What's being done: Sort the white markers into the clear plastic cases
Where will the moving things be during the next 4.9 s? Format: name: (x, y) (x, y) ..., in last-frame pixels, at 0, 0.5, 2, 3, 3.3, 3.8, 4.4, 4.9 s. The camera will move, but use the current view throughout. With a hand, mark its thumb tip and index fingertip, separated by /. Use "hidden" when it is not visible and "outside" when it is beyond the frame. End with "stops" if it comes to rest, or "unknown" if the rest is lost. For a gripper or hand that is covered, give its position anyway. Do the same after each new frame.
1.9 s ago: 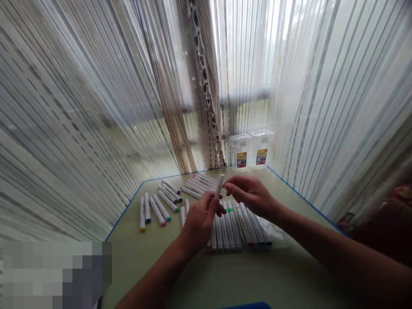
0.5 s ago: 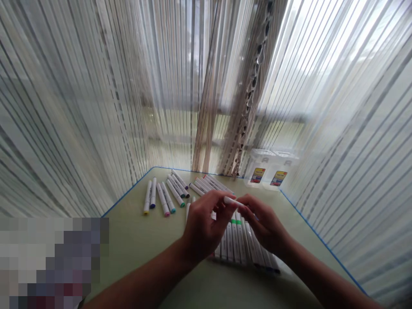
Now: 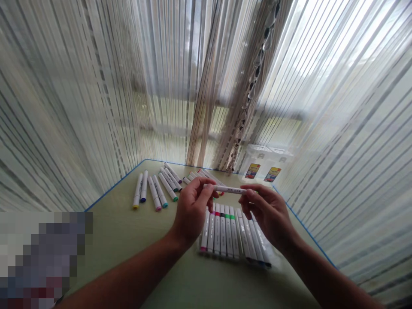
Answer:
white marker with lime green end: (229, 190) (244, 206) (247, 207) (239, 197) (229, 193) (226, 198) (224, 195) (223, 197)
left hand: (214, 184)/(215, 186) (251, 223)/(251, 203) (250, 221)/(252, 200) (233, 201)/(233, 193) (217, 187)/(221, 187) (220, 192)/(225, 192) (210, 183)/(213, 185) (212, 184)/(214, 187)
right hand: (248, 191)/(242, 188) (244, 193)/(243, 194) (242, 197)/(241, 202) (250, 192)/(252, 195) (242, 194)/(240, 196) (233, 200)/(234, 207) (236, 203)/(227, 195) (233, 208)/(225, 202)

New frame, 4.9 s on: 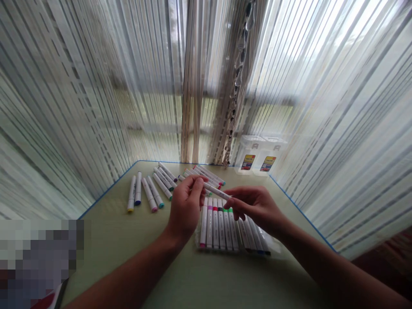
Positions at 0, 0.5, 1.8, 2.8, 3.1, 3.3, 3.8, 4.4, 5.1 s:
white marker with lime green end: (218, 191) (220, 191) (234, 205) (220, 182) (220, 181) (222, 180) (223, 183) (229, 196) (228, 185)
left hand: (205, 179)/(209, 182) (210, 182)/(214, 185) (235, 215)/(239, 204) (200, 175)/(201, 179) (201, 177)/(206, 179) (206, 180)/(208, 179) (210, 181)/(214, 179) (225, 198)/(226, 193) (216, 183)/(221, 183)
right hand: (228, 201)/(220, 196) (230, 195)/(224, 195) (228, 208)/(222, 208) (241, 185)/(234, 180) (245, 179)/(239, 177) (245, 177)/(239, 177) (241, 183)/(238, 183) (228, 200)/(226, 198) (244, 180)/(238, 181)

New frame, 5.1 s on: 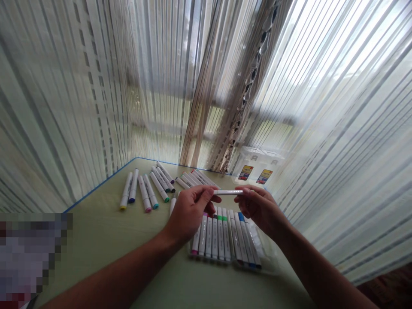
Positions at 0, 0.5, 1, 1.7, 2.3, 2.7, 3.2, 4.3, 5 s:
white marker with lime green end: (227, 192) (229, 192) (228, 191) (233, 195) (227, 196) (227, 208) (225, 196) (230, 193) (226, 208)
left hand: (216, 190)/(220, 190) (218, 191)/(218, 192) (217, 193)/(223, 189) (224, 197)/(227, 193) (223, 198)/(222, 197) (230, 211)/(226, 210) (216, 192)/(219, 194) (216, 194)/(222, 190) (228, 208)/(228, 209)
right hand: (243, 190)/(237, 190) (244, 187)/(237, 188) (247, 184)/(242, 188) (246, 185)/(241, 189) (244, 190)/(241, 194) (227, 213)/(230, 210) (237, 197)/(231, 195) (246, 185)/(240, 189) (227, 210)/(230, 211)

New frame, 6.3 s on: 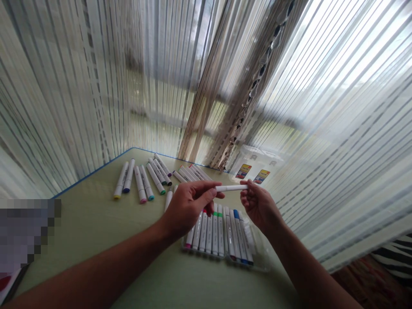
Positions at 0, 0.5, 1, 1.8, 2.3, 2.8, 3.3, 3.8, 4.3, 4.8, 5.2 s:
white marker with lime green end: (230, 188) (229, 188) (228, 190) (224, 205) (219, 194) (223, 188) (224, 192) (221, 202) (221, 203) (228, 190) (232, 194)
left hand: (219, 192)/(223, 185) (218, 188)/(221, 186) (220, 192)/(221, 190) (227, 206)/(225, 208) (218, 189)/(218, 196) (209, 183)/(215, 186) (214, 190)/(216, 190) (222, 201)/(223, 203) (224, 201)/(224, 205) (217, 189)/(220, 188) (229, 204)/(232, 190)
right hand: (248, 180)/(242, 183) (248, 181)/(241, 184) (247, 182)/(240, 185) (223, 210)/(226, 207) (242, 188)/(232, 187) (245, 184)/(237, 184) (243, 186)/(237, 188) (230, 199)/(229, 203) (230, 197)/(227, 203) (245, 182)/(238, 186) (245, 182)/(238, 184)

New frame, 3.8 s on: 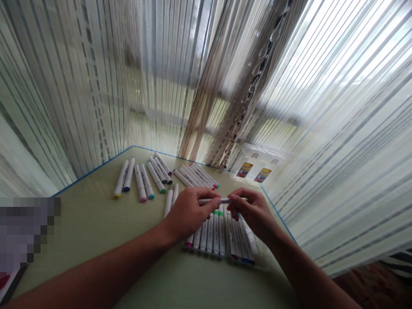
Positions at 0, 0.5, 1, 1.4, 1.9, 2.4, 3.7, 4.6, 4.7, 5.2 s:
white marker with lime green end: (222, 201) (222, 201) (229, 188) (233, 193) (227, 191) (224, 203) (232, 213) (221, 195) (221, 199) (226, 205)
left hand: (223, 200)/(224, 202) (225, 200)/(225, 204) (218, 187)/(221, 187) (230, 203)/(233, 188) (220, 192)/(222, 188) (228, 204)/(225, 204) (232, 220)/(238, 211) (207, 185)/(206, 185) (209, 190)/(210, 190) (216, 196)/(217, 197)
right hand: (231, 197)/(230, 202) (231, 196)/(228, 201) (247, 181)/(239, 185) (246, 181)/(240, 183) (245, 184)/(240, 188) (225, 205)/(225, 204) (222, 209)/(220, 208) (229, 208)/(230, 199) (226, 214)/(228, 205) (231, 218)/(234, 209)

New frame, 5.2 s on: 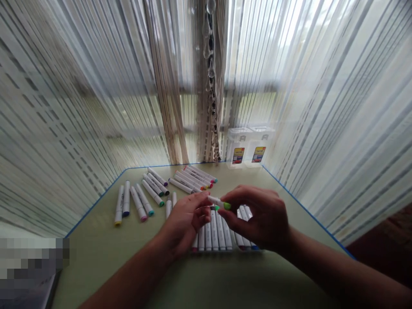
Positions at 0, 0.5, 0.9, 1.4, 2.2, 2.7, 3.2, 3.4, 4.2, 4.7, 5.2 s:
white marker with lime green end: (218, 202) (206, 195) (257, 186) (261, 221) stops
left hand: (209, 195)/(211, 195) (203, 187)/(201, 179) (222, 207)/(220, 186) (240, 239)/(250, 229) (263, 257)/(275, 242) (265, 264)/(279, 244) (265, 264)/(280, 245) (264, 263)/(280, 244) (260, 259)/(280, 249) (266, 257)/(279, 246) (262, 269)/(268, 255)
right hand: (221, 216)/(220, 206) (212, 209)/(213, 210) (252, 190)/(250, 172) (255, 202)/(251, 184) (253, 207)/(248, 195) (255, 207)/(250, 196) unknown

